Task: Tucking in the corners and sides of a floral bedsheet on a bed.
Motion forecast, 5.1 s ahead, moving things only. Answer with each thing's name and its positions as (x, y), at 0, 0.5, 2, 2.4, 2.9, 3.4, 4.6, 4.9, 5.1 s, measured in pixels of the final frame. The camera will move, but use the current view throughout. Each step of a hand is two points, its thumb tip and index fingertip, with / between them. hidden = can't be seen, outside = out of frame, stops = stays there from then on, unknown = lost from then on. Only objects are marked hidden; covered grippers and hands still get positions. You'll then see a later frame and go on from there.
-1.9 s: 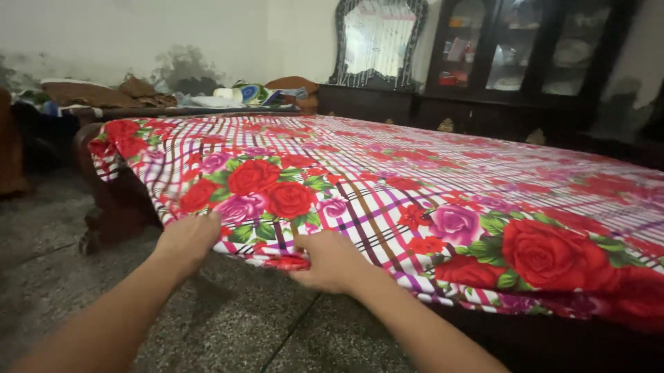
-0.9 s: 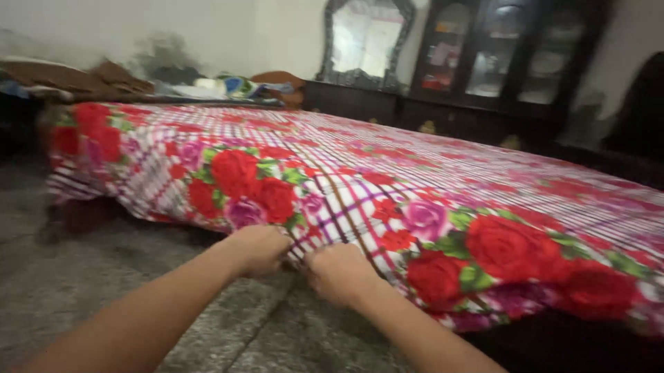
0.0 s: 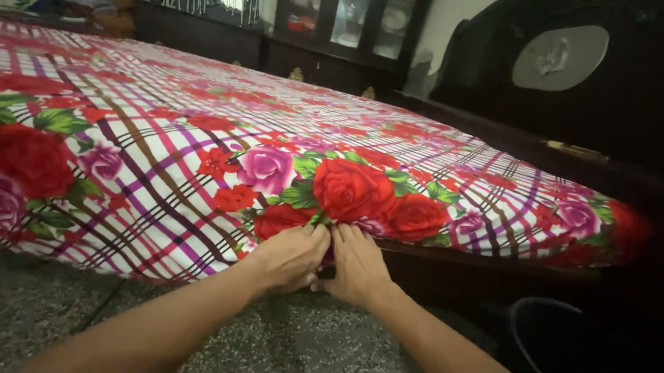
red floral plaid bedsheet: (249, 140) (239, 142) (239, 142) (241, 142) (259, 144) (273, 140) (233, 142) (219, 134) (218, 133)
left hand: (311, 274)/(320, 239) (306, 272)/(289, 244) (264, 262)/(273, 220) (264, 266)/(261, 230) (351, 296)/(353, 250) (386, 296)/(390, 243) (262, 262)/(277, 232) (230, 266)/(230, 227) (241, 269)/(233, 213)
right hand: (315, 287)/(328, 224) (317, 279)/(331, 225) (292, 268)/(292, 218) (293, 246)/(293, 235) (363, 257)/(365, 237) (406, 280)/(411, 244) (286, 263)/(289, 236) (252, 263)/(260, 220) (253, 266)/(254, 217)

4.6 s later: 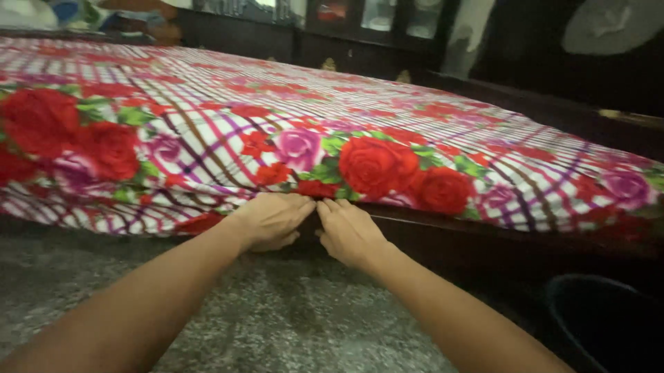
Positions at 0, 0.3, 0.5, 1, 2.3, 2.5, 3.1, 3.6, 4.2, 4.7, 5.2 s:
red floral plaid bedsheet: (270, 126) (258, 120) (257, 119) (249, 117) (229, 112) (209, 104) (233, 113) (234, 111) (229, 111) (225, 109) (213, 110)
left hand: (299, 234)/(310, 207) (271, 237)/(270, 204) (280, 241)/(272, 192) (244, 223)/(248, 203) (210, 206)/(216, 194) (197, 210)/(199, 186) (210, 211)/(212, 196) (185, 206)/(192, 184) (159, 202)/(164, 179) (160, 201)/(170, 184) (148, 197)/(152, 172)
right hand: (319, 235)/(322, 211) (290, 235)/(296, 196) (291, 238)/(290, 194) (270, 237)/(280, 205) (240, 226)/(217, 188) (227, 220)/(210, 173) (229, 225)/(226, 190) (231, 232)/(226, 191) (196, 220)/(200, 189) (190, 204)/(188, 177) (175, 215)/(183, 183)

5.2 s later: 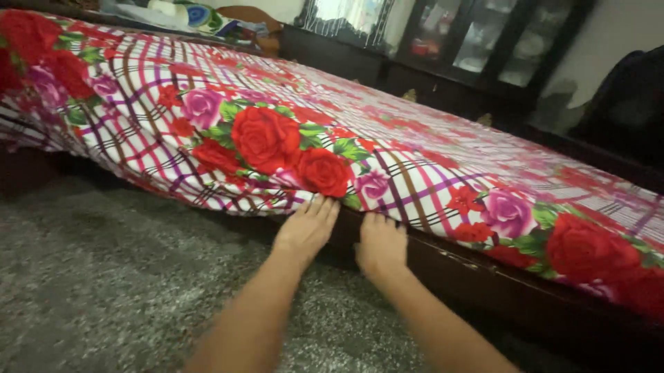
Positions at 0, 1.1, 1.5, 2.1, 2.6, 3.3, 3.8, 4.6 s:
red floral plaid bedsheet: (417, 155) (415, 151) (414, 152) (403, 155) (407, 153) (405, 158) (408, 155) (384, 145)
left hand: (329, 222)/(337, 199) (327, 241)/(335, 200) (313, 227)/(317, 200) (291, 217)/(298, 200) (270, 208)/(272, 192) (264, 200)/(263, 194) (271, 203)/(265, 191) (232, 196)/(242, 173)
right hand: (356, 247)/(371, 218) (335, 255)/(346, 208) (338, 244)/(332, 216) (319, 213)/(318, 204) (321, 215)/(312, 205) (281, 213)/(278, 206) (282, 204)/(281, 202) (257, 216)/(269, 179)

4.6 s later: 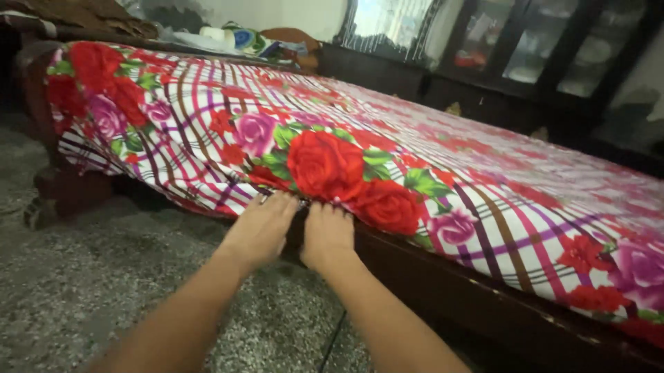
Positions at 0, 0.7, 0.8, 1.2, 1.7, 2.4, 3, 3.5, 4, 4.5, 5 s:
red floral plaid bedsheet: (456, 174) (445, 179) (446, 177) (437, 161) (428, 155) (410, 150) (391, 151) (393, 150) (368, 133) (357, 134) (353, 138)
left hand: (281, 229)/(293, 204) (290, 226)/(294, 204) (291, 231)/(292, 199) (269, 215)/(277, 183) (262, 213)/(272, 189) (210, 209)/(217, 195) (216, 213)/(216, 194) (229, 213)/(234, 169) (211, 190)/(218, 165) (204, 178)/(211, 163) (191, 188)/(198, 156)
right hand: (307, 252)/(320, 209) (316, 248)/(311, 212) (308, 255)/(312, 209) (284, 245)/(306, 207) (284, 212)/(277, 192) (267, 209)/(258, 192) (230, 209)/(240, 185) (256, 213)/(252, 209) (230, 198)/(218, 162) (203, 198)/(203, 164) (203, 203)/(213, 172)

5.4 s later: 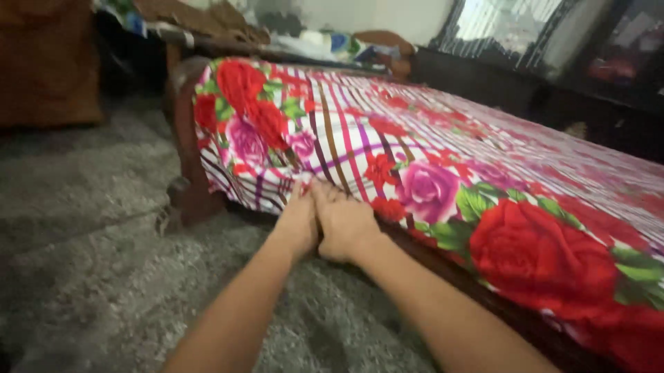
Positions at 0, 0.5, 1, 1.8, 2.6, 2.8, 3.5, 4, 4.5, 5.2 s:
red floral plaid bedsheet: (534, 186) (496, 171) (486, 171) (472, 163) (425, 147) (420, 144) (416, 143) (406, 137) (405, 143) (397, 142)
left hand: (330, 214)/(341, 190) (307, 209)/(316, 183) (311, 201)/(313, 186) (287, 191)/(290, 186) (261, 179)/(277, 155) (268, 173)/(275, 158) (255, 157)/(260, 144) (219, 168)/(223, 144) (251, 149)/(251, 134) (222, 157)/(230, 143)
right hand: (330, 236)/(325, 172) (318, 220)/(323, 188) (323, 242)/(334, 191) (312, 223)/(305, 194) (279, 196)/(285, 161) (283, 199)/(277, 168) (269, 190)/(267, 158) (250, 190)/(247, 158) (252, 192)/(255, 138) (244, 174)/(246, 141)

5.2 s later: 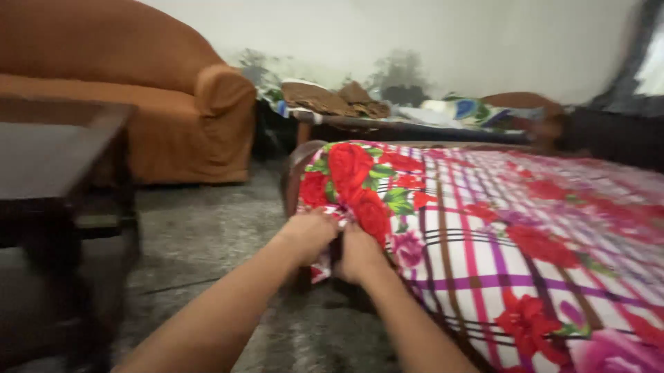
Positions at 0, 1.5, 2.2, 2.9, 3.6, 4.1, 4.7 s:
red floral plaid bedsheet: (550, 254) (500, 223) (526, 223) (484, 205) (487, 202) (486, 199) (468, 171)
left hand: (319, 241)/(330, 227) (290, 225)/(299, 218) (315, 220)/(325, 196) (283, 218)/(295, 195) (329, 195)/(329, 194) (332, 194)/(332, 198) (315, 191)/(326, 189)
right hand: (337, 263)/(346, 226) (324, 250)/(337, 203) (331, 242)/(327, 200) (314, 232)/(320, 196) (317, 231)/(318, 211) (319, 223)/(321, 205) (316, 149)/(320, 150)

